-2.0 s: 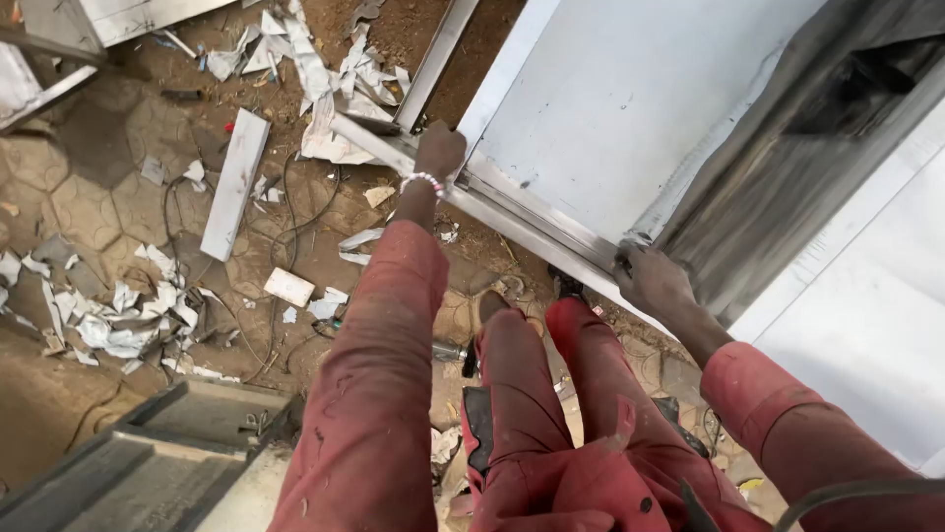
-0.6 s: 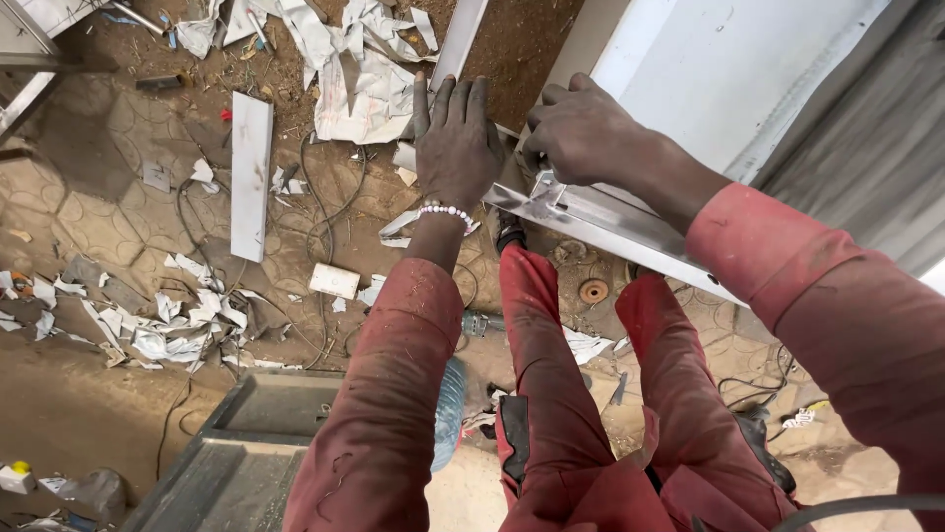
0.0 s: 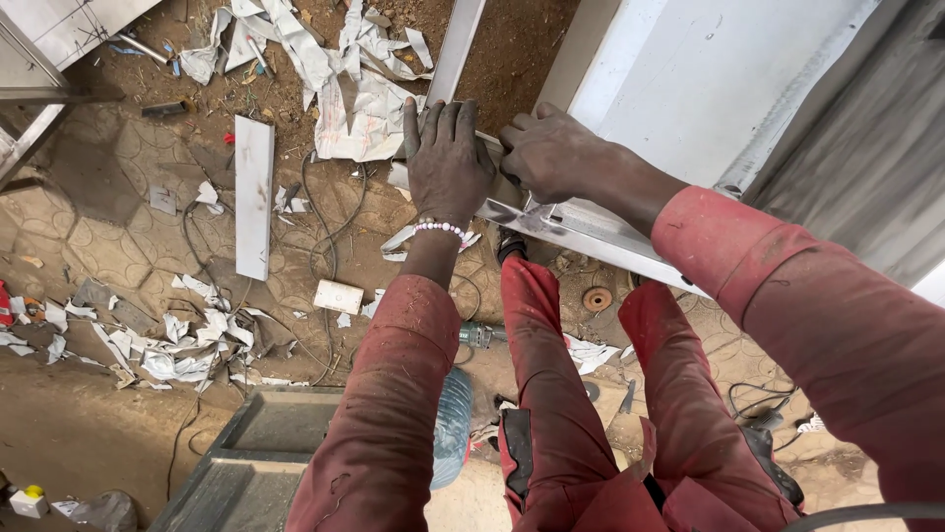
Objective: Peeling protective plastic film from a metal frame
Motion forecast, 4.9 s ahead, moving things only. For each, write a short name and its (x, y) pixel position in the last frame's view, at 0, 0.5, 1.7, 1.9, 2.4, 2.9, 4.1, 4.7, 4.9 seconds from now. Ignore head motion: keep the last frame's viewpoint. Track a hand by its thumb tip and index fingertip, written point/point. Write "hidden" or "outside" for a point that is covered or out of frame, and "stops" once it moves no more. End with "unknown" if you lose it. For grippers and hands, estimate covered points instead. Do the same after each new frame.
white and black protective film strip: (579, 111) (589, 95) (571, 148) (578, 142) (587, 108) (587, 108) (593, 89) (601, 70) (599, 63)
left hand: (478, 136)/(470, 101) (480, 132)/(472, 99) (478, 133)/(469, 110) (477, 132)/(469, 114) (478, 136)/(469, 116) (481, 135)/(468, 122) (476, 131)/(466, 114) stops
right hand: (519, 183)/(526, 179) (564, 170)/(543, 168) (538, 168)/(582, 176) (567, 165)/(589, 180) (672, 67)/(670, 69) (572, 140)/(616, 142) (557, 107)/(616, 102) (573, 79)/(605, 102) (578, 70)/(605, 79)

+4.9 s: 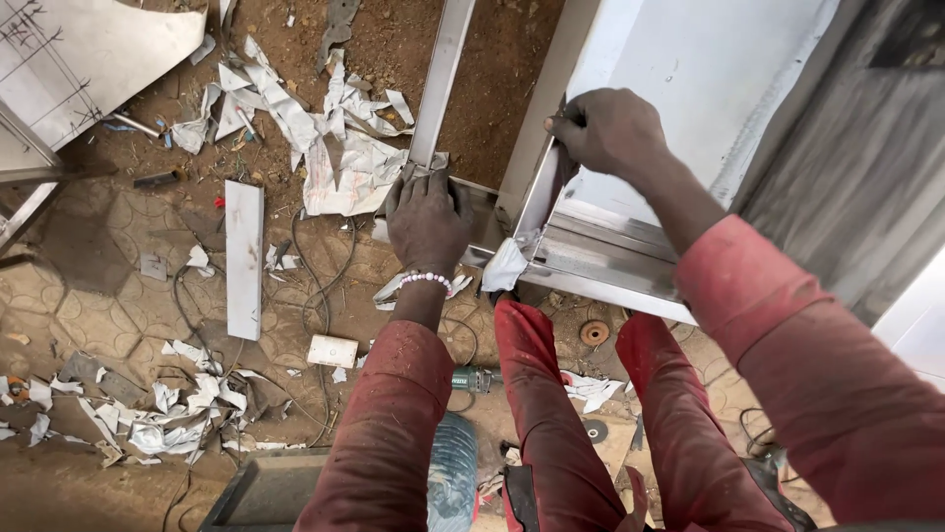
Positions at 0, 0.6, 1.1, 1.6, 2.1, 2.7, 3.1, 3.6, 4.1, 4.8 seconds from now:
white and black protective film strip: (567, 115) (573, 99) (586, 121) (588, 143) (521, 304) hidden hidden hidden hidden hidden
left hand: (460, 183)/(443, 165) (454, 183)/(447, 174) (454, 183)/(445, 173) (455, 183)/(444, 173) (453, 186)/(442, 175) (463, 186)/(443, 180) (463, 187)/(446, 184) (458, 187)/(442, 183) (515, 152)/(507, 142) (558, 74)/(560, 75)
right hand: (548, 123)/(574, 129) (566, 106)/(580, 108) (572, 96)/(613, 119) (606, 108)/(597, 120) (523, 301)/(539, 330) (633, 59)/(640, 54) (590, 110)/(599, 121) outside outside outside

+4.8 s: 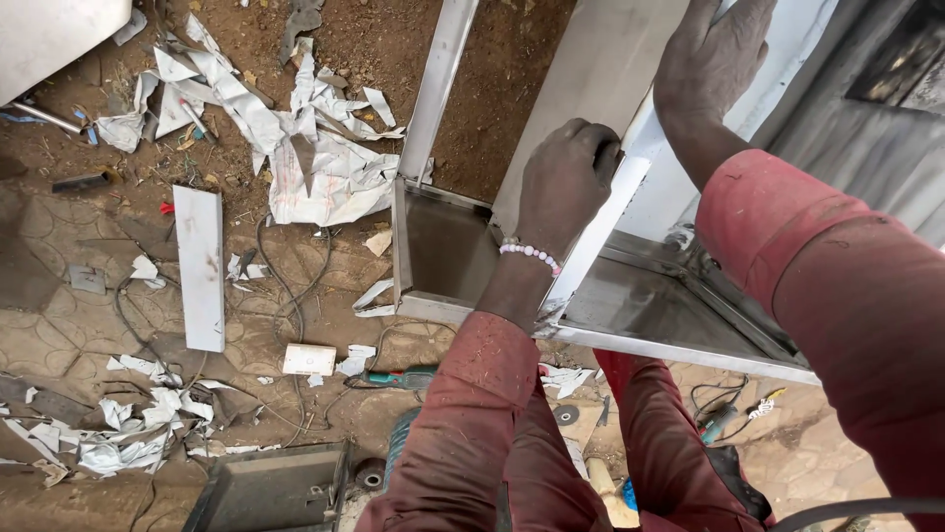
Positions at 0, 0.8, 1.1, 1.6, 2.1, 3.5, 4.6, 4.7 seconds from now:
left hand: (613, 147)/(612, 143) (605, 159)/(595, 152) (635, 161)/(623, 153) (655, 136)/(637, 138) (567, 182)/(546, 185) (576, 188)/(563, 185) stops
right hand: outside outside outside (704, 17)/(701, 36) outside (641, 162)/(651, 142) (651, 160)/(653, 136) (658, 162)/(656, 138)

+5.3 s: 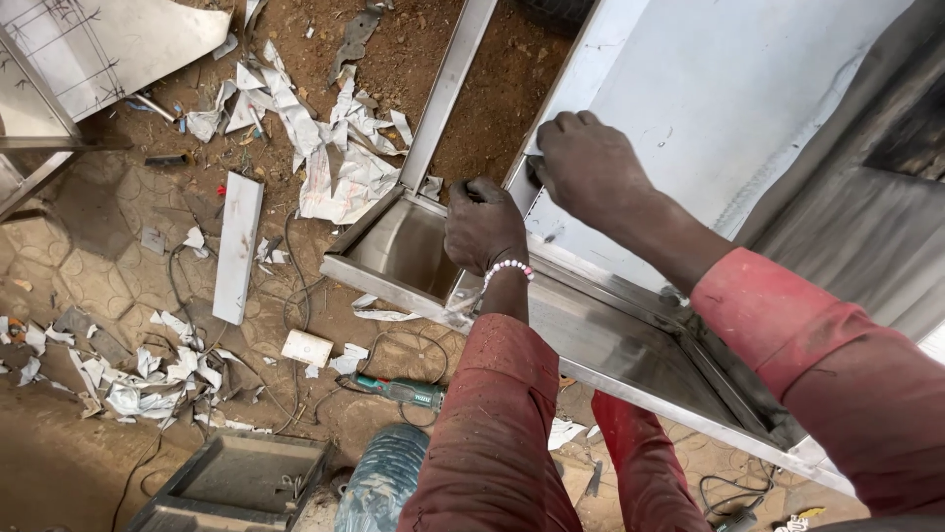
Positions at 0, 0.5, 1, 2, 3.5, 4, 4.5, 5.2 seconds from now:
small black-backed film piece: hidden hidden hidden hidden hidden (567, 122) (561, 113) (553, 100)
right hand: (540, 169)/(550, 145) (535, 161)/(550, 143) (570, 113)/(576, 108) (540, 154)/(579, 142) (540, 396)/(554, 398) (559, 203)/(565, 196) (528, 150)/(539, 142) (514, 130)/(564, 89)

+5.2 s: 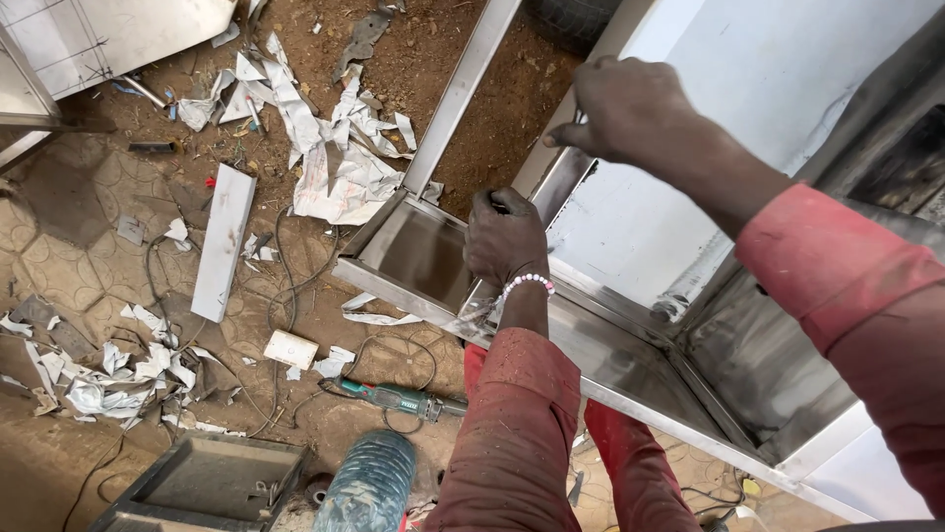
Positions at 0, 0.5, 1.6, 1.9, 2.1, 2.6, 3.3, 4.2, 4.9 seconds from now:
small black-backed film piece: (586, 118) (585, 124) (602, 120) (610, 128) (618, 143) (584, 339) hidden hidden hidden
left hand: (496, 193)/(494, 196) (494, 194)/(490, 194) (495, 195)/(493, 197) (495, 197)/(491, 198) (494, 195)/(491, 197) (494, 198)/(489, 198) (495, 192)/(494, 197) (494, 173)/(475, 190) (512, 164)/(500, 169)
right hand: (543, 144)/(593, 107) (579, 103)/(599, 103) (572, 138)/(620, 122) (601, 125)/(607, 125) (620, 132)/(610, 150) (568, 303)/(565, 315) (590, 141)/(593, 163) (595, 351)/(592, 345) (577, 115)/(602, 100)

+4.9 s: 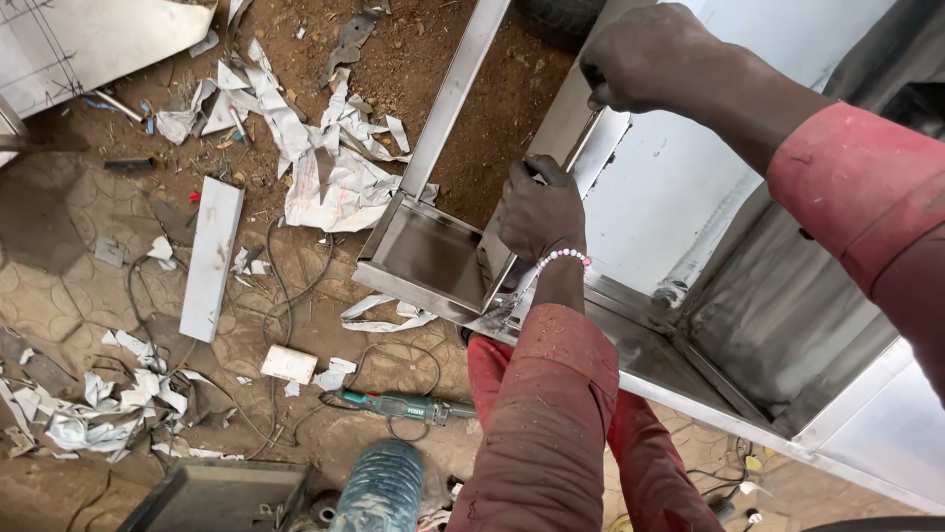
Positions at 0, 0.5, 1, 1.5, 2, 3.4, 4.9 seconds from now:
left hand: (532, 155)/(515, 162) (534, 158)/(522, 166) (534, 158)/(529, 171) (535, 155)/(531, 174) (538, 154)/(533, 174) (538, 158)/(531, 165) (533, 159)/(523, 167)
right hand: (594, 104)/(617, 87) (624, 128)/(658, 116) (629, 116)/(646, 114) (631, 105)/(637, 118) (636, 107)/(650, 119) (629, 103)/(645, 87) (609, 92)/(606, 71)

